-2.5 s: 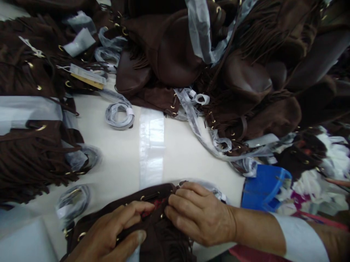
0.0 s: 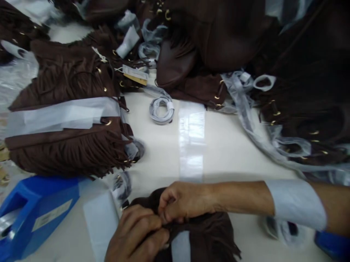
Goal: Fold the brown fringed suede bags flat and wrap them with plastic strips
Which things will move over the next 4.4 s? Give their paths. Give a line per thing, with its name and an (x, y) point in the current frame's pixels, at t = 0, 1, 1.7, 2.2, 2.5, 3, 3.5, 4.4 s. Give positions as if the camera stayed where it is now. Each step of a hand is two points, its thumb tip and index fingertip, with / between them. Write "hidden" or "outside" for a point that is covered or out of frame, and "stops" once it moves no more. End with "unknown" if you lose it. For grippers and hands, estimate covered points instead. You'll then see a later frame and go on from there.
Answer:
brown fringed suede bag: (183, 237) (176, 230) (172, 221) (176, 234) (175, 236) outside outside outside
translucent plastic strip: (181, 247) (175, 242) (172, 244) (170, 245) (170, 251) outside outside (185, 218)
right hand: (157, 225)/(159, 220) (153, 234)/(157, 228) (160, 252)/(161, 243) (147, 207)/(146, 207) (148, 203)/(145, 201) (194, 255)/(188, 233) outside/(166, 249) (181, 228)/(182, 207)

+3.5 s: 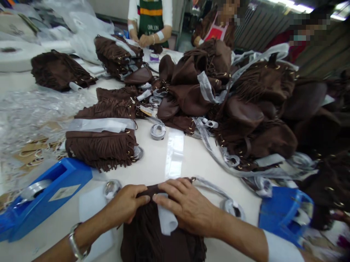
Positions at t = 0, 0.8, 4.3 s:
brown fringed suede bag: (161, 229) (162, 232) (174, 216)
translucent plastic strip: (166, 215) (169, 186) (176, 176)
left hand: (150, 198)/(147, 204) (167, 196)/(166, 197) (185, 188)/(183, 190)
right hand: (172, 213)/(158, 195) (167, 184)/(168, 184) (178, 160)/(177, 162)

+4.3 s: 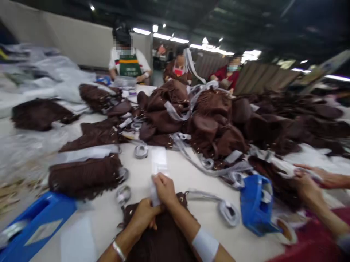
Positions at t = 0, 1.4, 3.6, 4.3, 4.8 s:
brown fringed suede bag: (159, 233) (157, 256) (183, 238) (175, 228) (178, 218)
translucent plastic strip: (156, 191) (153, 259) (173, 190) (172, 187) (179, 189)
left hand: (166, 201)/(165, 205) (141, 247)/(162, 227) (170, 209)/(166, 209) (175, 194)/(169, 207) (177, 197)/(167, 202)
right hand: (155, 175)/(155, 178) (161, 191)/(158, 192) (177, 193)/(177, 192) (172, 190)/(173, 199) (181, 191)/(181, 199)

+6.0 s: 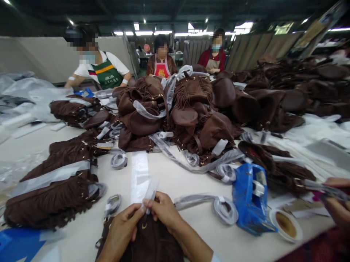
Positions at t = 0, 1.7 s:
brown fringed suede bag: (147, 242) (147, 234)
right hand: (145, 201)/(145, 204) (136, 219)/(139, 206)

